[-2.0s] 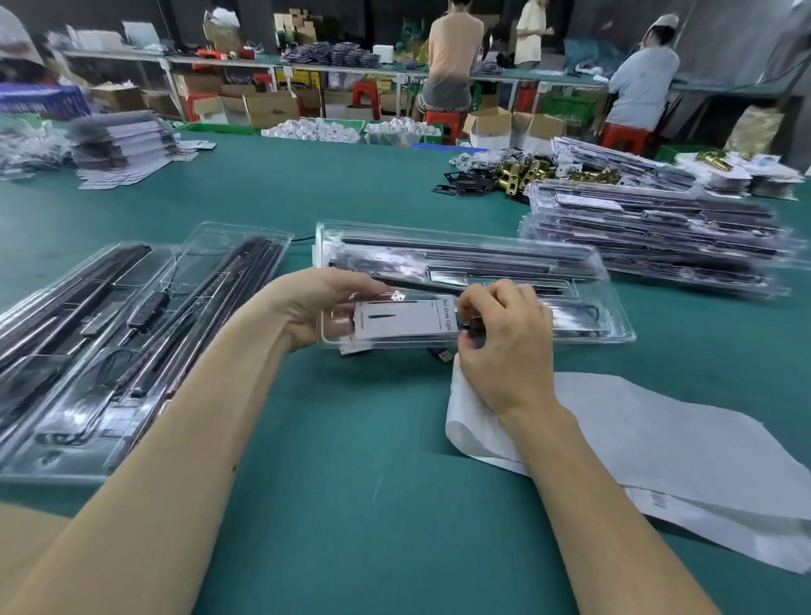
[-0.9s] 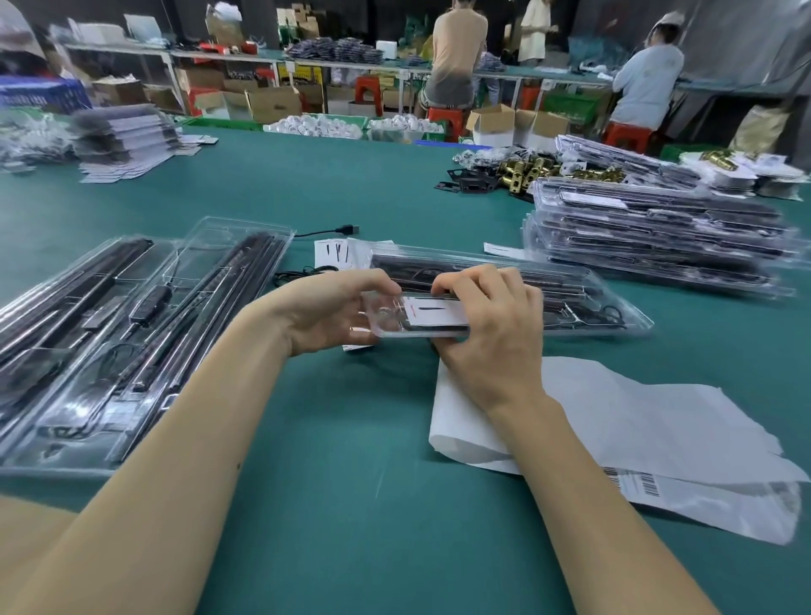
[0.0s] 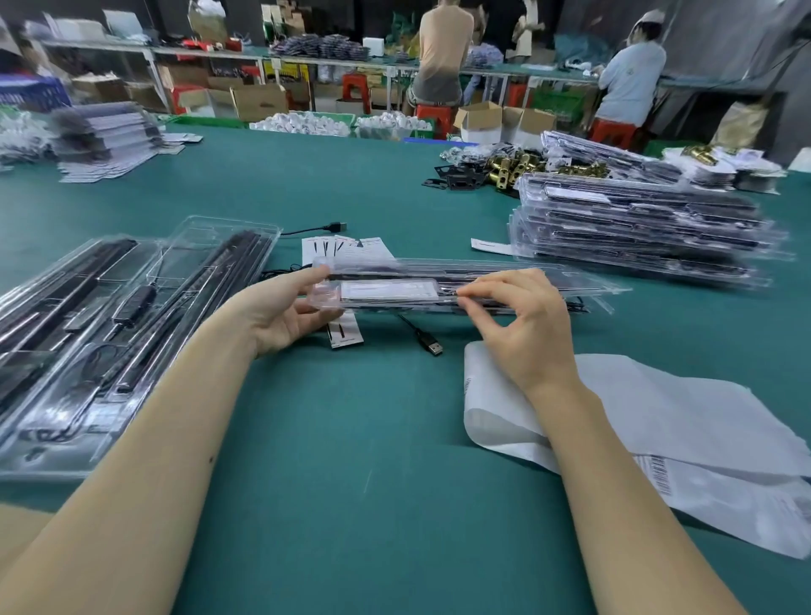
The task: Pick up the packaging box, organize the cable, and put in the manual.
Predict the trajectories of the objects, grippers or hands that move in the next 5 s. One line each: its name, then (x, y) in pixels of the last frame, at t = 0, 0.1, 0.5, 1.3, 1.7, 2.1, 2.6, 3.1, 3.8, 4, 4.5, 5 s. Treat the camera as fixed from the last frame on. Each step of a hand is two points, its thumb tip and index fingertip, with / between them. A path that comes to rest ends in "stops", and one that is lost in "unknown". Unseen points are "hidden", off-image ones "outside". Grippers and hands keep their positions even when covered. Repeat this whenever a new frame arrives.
clear blister pack with black lamp parts and manual: (456, 287) (456, 286) (427, 277) (391, 254) (387, 235) (381, 232) (382, 244) (405, 245) (402, 267) (401, 265) (398, 268) (408, 264)
left hand: (335, 269)/(340, 277) (333, 267)/(339, 275) (305, 236)/(317, 266) (408, 279)/(388, 270) (383, 267)/(370, 259) (388, 273)/(370, 262) (381, 270)/(370, 262) (399, 256)/(402, 258) (404, 262)/(407, 268) (399, 258)/(407, 264) (396, 272)/(408, 270) (381, 225)/(390, 244)
right hand: (466, 299)/(463, 293) (461, 300)/(460, 293) (475, 317)/(470, 297) (475, 293)/(488, 270) (525, 282)/(516, 266) (516, 298)/(517, 281) (519, 291)/(515, 273) (537, 277)/(528, 256) (554, 251)/(548, 265) (548, 246)/(547, 256) (536, 282)/(546, 264) (500, 265)/(505, 261)

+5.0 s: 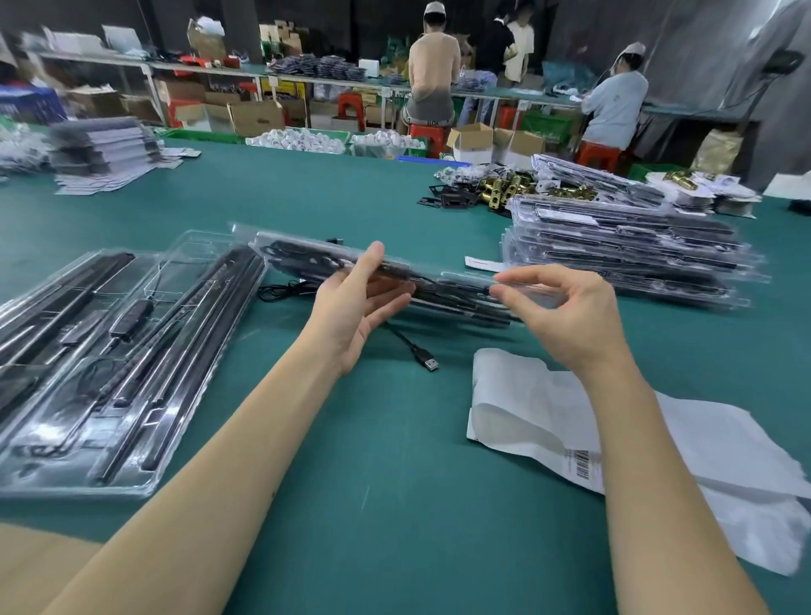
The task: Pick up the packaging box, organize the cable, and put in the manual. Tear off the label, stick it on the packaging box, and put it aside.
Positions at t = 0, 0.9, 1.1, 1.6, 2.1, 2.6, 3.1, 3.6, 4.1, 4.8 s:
clear blister pack with black lamp parts and manual: (405, 281) (432, 251) (439, 202) (455, 257) (567, 281) (563, 303) (552, 300) (559, 310) (538, 321) (538, 321)
long white barcode label sheet: (665, 450) (665, 450) (665, 450) (665, 450) (665, 450) (665, 450) (665, 450) (665, 450) (665, 450) (628, 443)
left hand: (380, 244)/(388, 262) (433, 296)/(431, 342) (462, 296)/(444, 295) (421, 306)/(406, 281) (417, 299)/(430, 302) (432, 288)/(438, 294) (431, 295)/(433, 295) (422, 313)/(426, 308) (413, 331)/(407, 328) (473, 354)/(474, 350)
right hand: (494, 284)/(499, 281) (579, 252)/(549, 257) (552, 266)/(531, 262) (519, 285)/(484, 293) (532, 302)/(534, 294) (525, 316)/(528, 312) (520, 320)/(522, 317) (528, 315)/(527, 316) (470, 301)/(463, 340) (568, 261)/(536, 281)

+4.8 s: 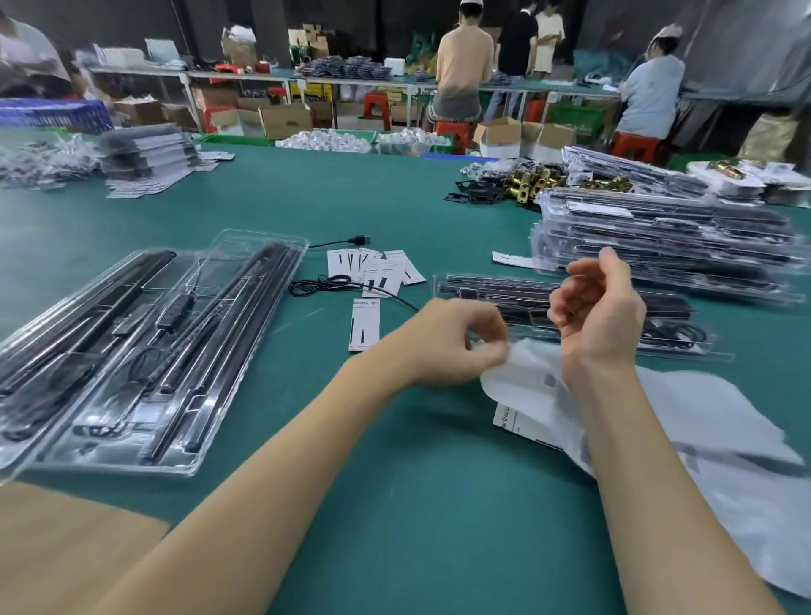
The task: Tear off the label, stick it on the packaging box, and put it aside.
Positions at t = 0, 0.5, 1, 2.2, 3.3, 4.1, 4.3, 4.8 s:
clear blister pack with black lamp parts and manual: (558, 314) (558, 314) (558, 314) (558, 314) (558, 314) (558, 314) (558, 314) (580, 294)
long white barcode label sheet: (665, 437) (510, 282) (443, 321) (377, 382) (399, 380) (426, 407) (443, 398) (443, 398)
small barcode sticker: hidden hidden hidden hidden (472, 330) (560, 281) (536, 292) (565, 284)
left hand: (501, 348)/(501, 344) (399, 267)/(399, 280) (369, 296)/(348, 278) (453, 317)/(458, 312) (447, 318)/(450, 310) (495, 373)/(499, 372) (471, 312)/(473, 298) (504, 314)/(511, 299)
right hand: (601, 254)/(567, 274) (490, 289)/(503, 306) (471, 340)/(471, 319) (448, 315)/(455, 307) (467, 325)/(459, 312) (553, 274)/(555, 268) (532, 287)/(535, 276) (565, 276)/(571, 260)

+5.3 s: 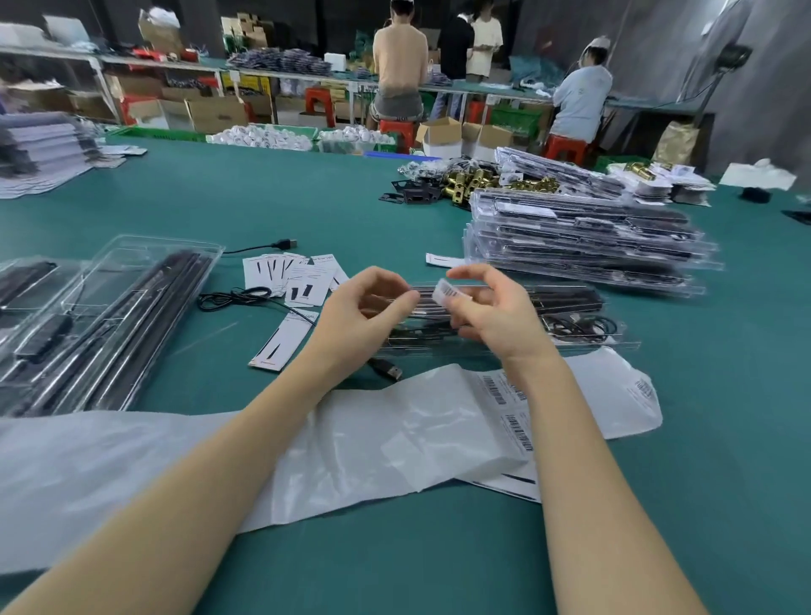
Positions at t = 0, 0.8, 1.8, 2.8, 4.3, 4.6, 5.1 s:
clear blister pack with black lamp parts and manual: (507, 316) (495, 317) (504, 316) (504, 316) (505, 317) (501, 319) (527, 310)
small barcode sticker: (446, 294) (421, 301) (416, 322) (418, 325) (415, 328) (417, 326) (474, 309)
left hand: (414, 296)/(409, 294) (366, 277)/(367, 277) (403, 315)/(389, 300) (397, 324)/(401, 313) (390, 310)/(379, 299) (386, 288)/(357, 302) (416, 276)/(401, 284)
right hand: (437, 290)/(446, 275) (437, 297)/(440, 296) (430, 311)/(431, 313) (451, 313)/(450, 303) (467, 318)/(469, 300) (458, 309)/(452, 305) (456, 303)/(447, 309)

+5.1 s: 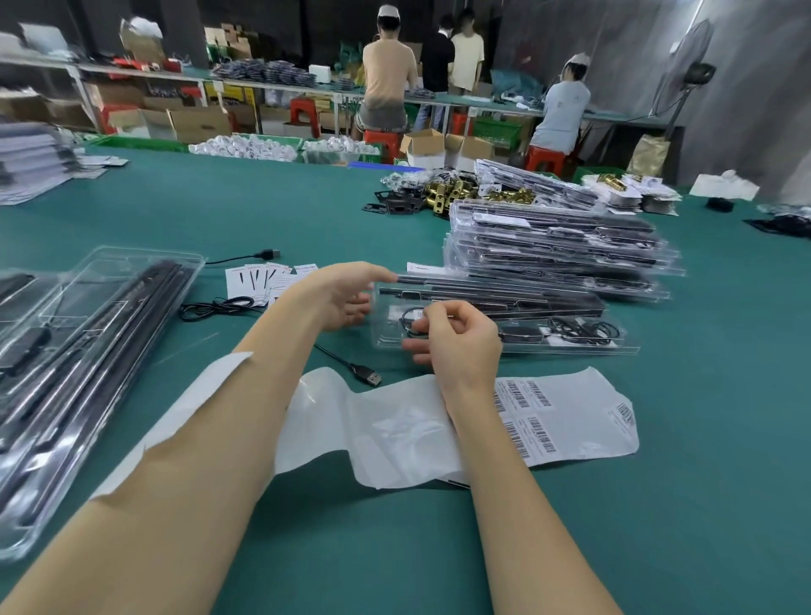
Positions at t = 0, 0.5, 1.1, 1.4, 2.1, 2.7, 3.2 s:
clear blister pack with black lamp parts and manual: (501, 316) (579, 318) (596, 319) (577, 313) (580, 320) (580, 297) (559, 295)
small barcode sticker: (451, 316) (501, 300) (523, 302) (503, 307) (508, 298) (511, 291) (501, 287)
left hand: (397, 285)/(382, 293) (474, 295)/(461, 293) (471, 290)/(479, 286) (453, 298)/(468, 300) (492, 320)/(515, 312) (500, 296)/(511, 287) (413, 277)/(414, 280)
right hand: (434, 310)/(425, 316) (492, 312)/(487, 312) (501, 308)/(507, 318) (504, 321)/(493, 334) (520, 305)/(489, 323) (518, 301)/(491, 315) (458, 304)/(453, 310)

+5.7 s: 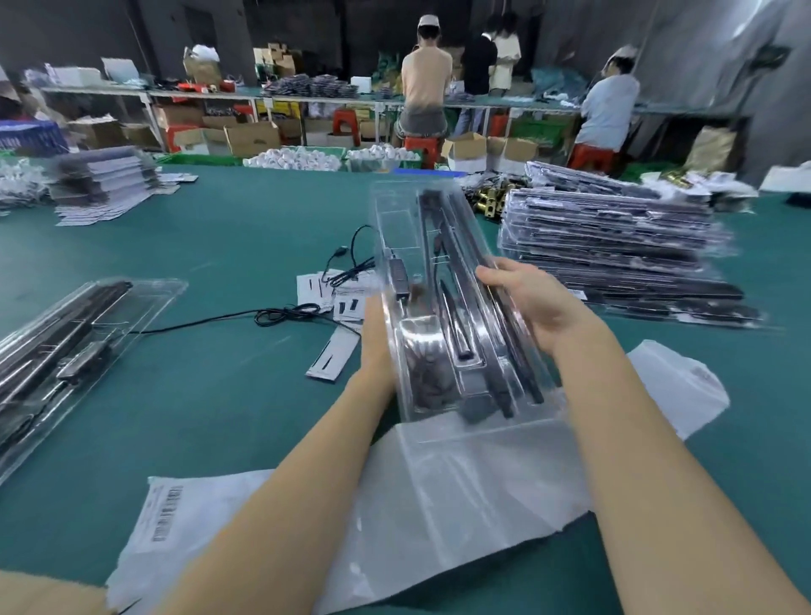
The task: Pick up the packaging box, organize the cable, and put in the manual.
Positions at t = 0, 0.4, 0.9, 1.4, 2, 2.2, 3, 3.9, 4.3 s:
clear blister pack with black lamp parts: (456, 304) (485, 314) (514, 302) (581, 339) (599, 349) (610, 351) (617, 353) stops
bundled black USB cable: (352, 264) (347, 264) (344, 268) (389, 291) (405, 317) (416, 308) (468, 287) stops
left hand: (406, 296)/(423, 309) (384, 251)/(406, 264) (412, 274)/(386, 270) (390, 275)/(391, 301) (419, 307)/(413, 293) (430, 305)/(424, 288) (465, 292)/(476, 277) (465, 287)/(456, 290) (462, 286)/(457, 285)
right hand: (473, 274)/(466, 261) (515, 288)/(502, 286) (519, 264)/(515, 245) (475, 319)/(460, 298) (499, 349)/(488, 334) (495, 351)/(490, 339) (489, 243)/(485, 241) (483, 288)/(479, 281) (483, 274)/(477, 270)

